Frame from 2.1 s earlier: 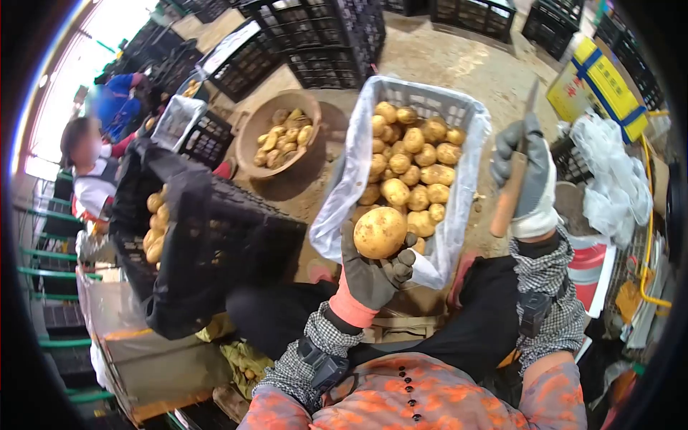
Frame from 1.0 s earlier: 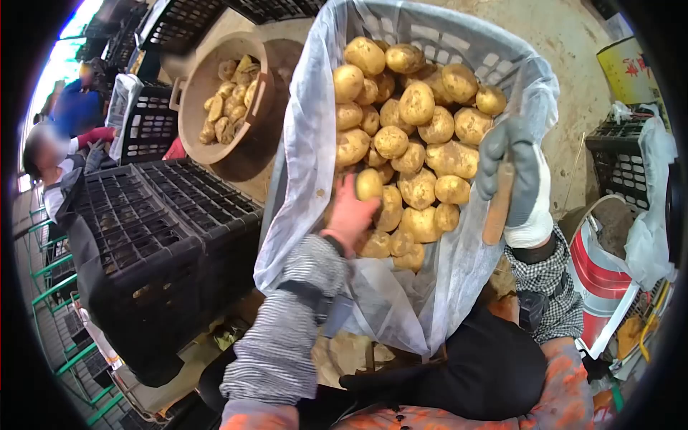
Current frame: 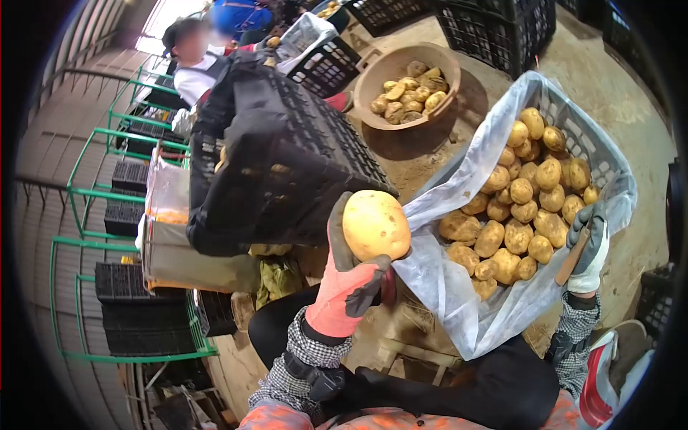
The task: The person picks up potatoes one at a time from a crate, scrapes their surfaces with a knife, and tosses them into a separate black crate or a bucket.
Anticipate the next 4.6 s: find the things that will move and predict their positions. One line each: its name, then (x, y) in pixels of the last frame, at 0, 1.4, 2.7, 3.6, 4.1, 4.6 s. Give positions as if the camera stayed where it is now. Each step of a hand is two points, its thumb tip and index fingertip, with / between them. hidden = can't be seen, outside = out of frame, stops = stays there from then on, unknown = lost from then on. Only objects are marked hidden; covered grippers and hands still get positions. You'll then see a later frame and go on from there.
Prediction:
knife with wooden handle: (586, 233) (563, 242) (541, 245) (549, 245) (563, 261) (474, 256)
large dirt-streaked potato: (495, 178) (495, 178) (508, 233) (470, 223) (288, 169) (435, 229)
left hand: (383, 262)/(347, 197) (327, 260)/(338, 235) (495, 220)/(515, 216) (430, 204)/(471, 202) (240, 183)/(287, 147) (399, 219)/(442, 210)
right hand: (600, 208)/(586, 217) (577, 220)/(565, 223) (541, 243)/(527, 252) (550, 237)/(538, 246) (576, 240)/(561, 246) (476, 278)/(476, 256)

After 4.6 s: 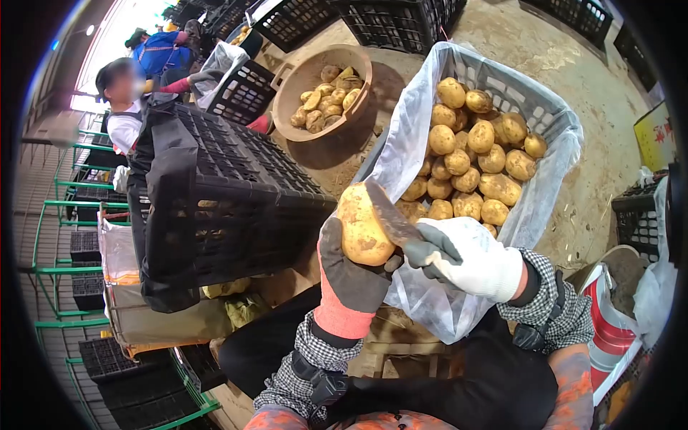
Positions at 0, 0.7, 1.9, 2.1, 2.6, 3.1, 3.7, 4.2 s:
knife with wooden handle: (414, 239) (404, 246) (524, 207) (539, 207) (541, 188) (534, 199) (542, 186) (536, 197)
large dirt-streaked potato: (364, 224) (363, 231) (252, 274) (107, 221) hidden hidden hidden hidden
small yellow potato: (442, 139) (442, 139) (442, 139) (442, 139) (445, 138) (131, 190) hidden hidden
oval yellow potato: (480, 137) (480, 137) (480, 137) (480, 137) (480, 137) (480, 137) (486, 132) (233, 145)
left hand: (321, 222)/(366, 201) (330, 234)/(367, 211) (289, 287)/(233, 234) (126, 231)/(97, 214) (457, 148)/(441, 124) (152, 188)/(133, 172) (493, 146)/(478, 120) (225, 201)/(248, 142)
right hand: (423, 261)/(417, 239) (413, 267)/(404, 248) (534, 178)/(522, 190) (557, 181)/(538, 190) (545, 182)/(526, 196) stops

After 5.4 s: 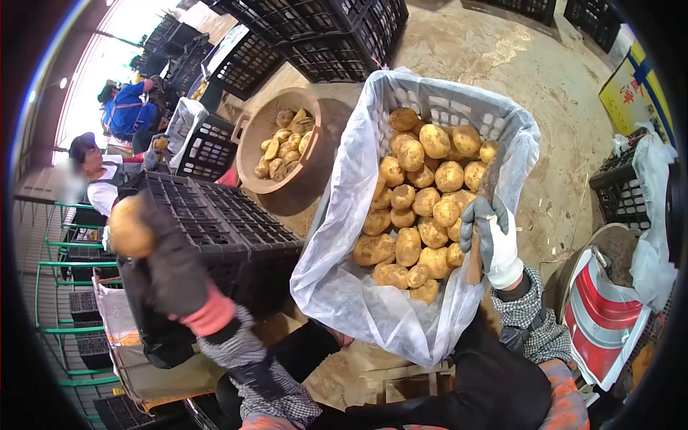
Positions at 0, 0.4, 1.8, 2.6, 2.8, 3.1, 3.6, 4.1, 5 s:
knife with wooden handle: (480, 218) (484, 209) (467, 243) (470, 219) (451, 234) (446, 236) (443, 242) (449, 236) (449, 237)
golden potato: (411, 155) (411, 150) (208, 258) hidden hidden hidden hidden hidden hidden
mud-patched potato: (434, 141) (434, 141) (434, 141) (426, 184) (423, 219) (421, 226) (420, 232) (426, 223) (413, 226)
left hand: (137, 257)/(153, 194) (417, 169)/(401, 141) (184, 277)/(205, 229) (420, 177)/(427, 170) (420, 230)/(424, 201) (430, 254)/(418, 201) (422, 256)/(418, 205) (420, 249)/(410, 199) (402, 228)/(409, 207)
right hand: (480, 202)/(470, 217) (481, 205)/(468, 219) (460, 216)/(452, 235) (469, 216)/(455, 233) (450, 227)/(442, 243) (445, 231)/(442, 255) (441, 241)/(442, 261) (451, 236)/(441, 250) (454, 235)/(442, 249)

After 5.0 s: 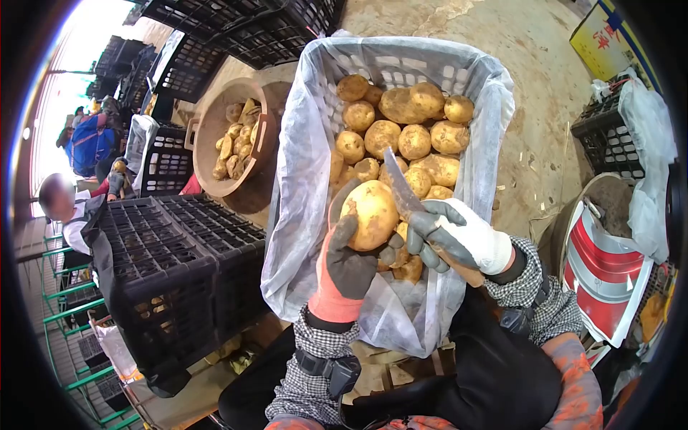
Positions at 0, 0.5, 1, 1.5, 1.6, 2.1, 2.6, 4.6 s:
knife with wooden handle: (417, 220) (405, 248) (406, 250) (431, 226) (431, 224) (431, 204) (430, 206) (437, 207)
mud-patched potato: (369, 215) (376, 239) (370, 249) (123, 316) (84, 338) hidden hidden hidden
left hand: (357, 219)/(366, 189) (387, 251)/(368, 197) (383, 265)/(367, 215) (122, 338)/(125, 283) (95, 345)/(89, 291) (340, 176)/(334, 146) (363, 216)/(362, 188) (312, 242)/(332, 217)
right hand: (423, 218)/(412, 234) (407, 255)/(404, 258) (403, 256)/(414, 273) (419, 202)/(417, 231) (421, 199)/(418, 228) (430, 201)/(419, 224) (429, 188)/(422, 223) (437, 203)/(425, 198)

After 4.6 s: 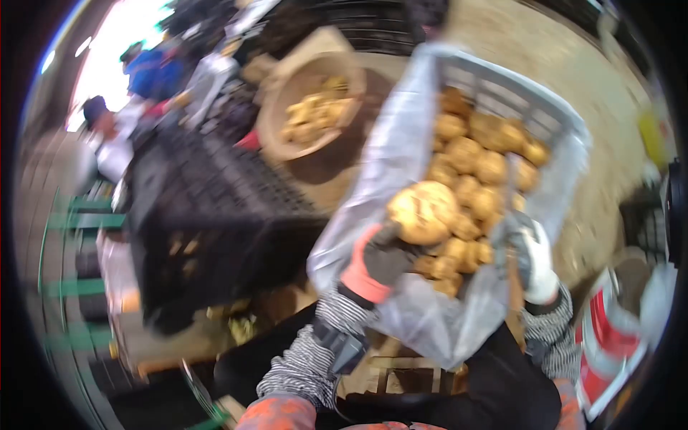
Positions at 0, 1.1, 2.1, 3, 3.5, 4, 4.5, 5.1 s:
knife with wooden handle: (510, 231) (522, 226) (547, 221) (516, 226) (506, 232) (505, 222) (527, 222) (534, 218)
speckled potato: (423, 212) (70, 320) hidden hidden hidden hidden hidden hidden
small round potato: hidden hidden (447, 177) (452, 232) (301, 349) (95, 365) hidden hidden
left hand: (393, 228)/(414, 211) (76, 328)/(73, 333) (443, 196)/(437, 165) (432, 230)/(450, 200) (320, 338)/(332, 297) (99, 346)/(99, 333) (433, 219)/(425, 186) (444, 253)/(444, 220)
right hand: (513, 227)/(501, 220) (527, 190)/(522, 194) (566, 201)/(537, 207) (521, 222)/(502, 239) (502, 222)/(496, 210) (505, 208)/(500, 207) (536, 202)/(513, 220) (542, 198)/(515, 223)

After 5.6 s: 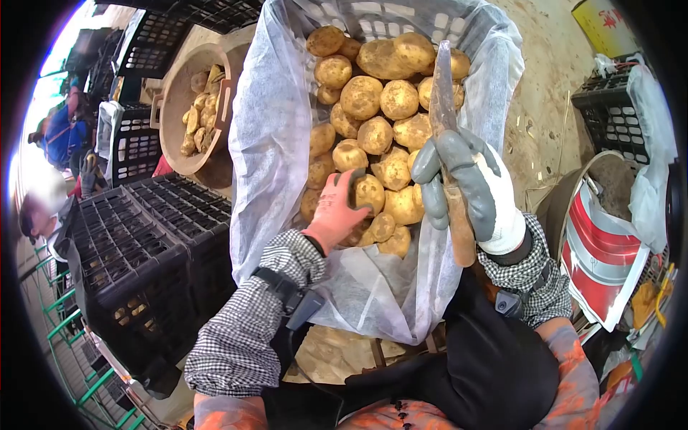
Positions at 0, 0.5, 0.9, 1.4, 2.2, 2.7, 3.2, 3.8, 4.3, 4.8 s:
knife with wooden handle: (449, 159) (452, 165) (420, 185) (402, 207) (416, 198) (463, 177) (489, 183) (426, 194) (395, 224) (389, 220)
large broad yellow potato: (367, 196) (363, 177) (342, 195) (340, 216) (356, 217) (89, 347) hidden hidden hidden hidden
oblong muddy potato: (312, 204) (312, 204) (312, 204) (312, 204) (312, 204) (312, 204) (316, 200) (322, 193) (356, 217) (360, 215)
left hand: (368, 213)/(359, 173) (349, 195)/(344, 142) (309, 244)/(294, 161) (354, 270)/(307, 183) (369, 258)/(328, 210) (117, 373)/(89, 354) (339, 188)/(328, 151) (288, 215)/(297, 167) (372, 258)/(338, 181) (374, 251)/(346, 174)
right hand: (455, 134)/(426, 174) (461, 132)/(430, 176) (410, 179)/(400, 202) (403, 214)/(400, 230) (409, 190)/(409, 211) (460, 149)/(446, 184) (513, 137)/(480, 174) (427, 165)/(425, 216) (392, 230)/(401, 249) (385, 229)/(397, 248)

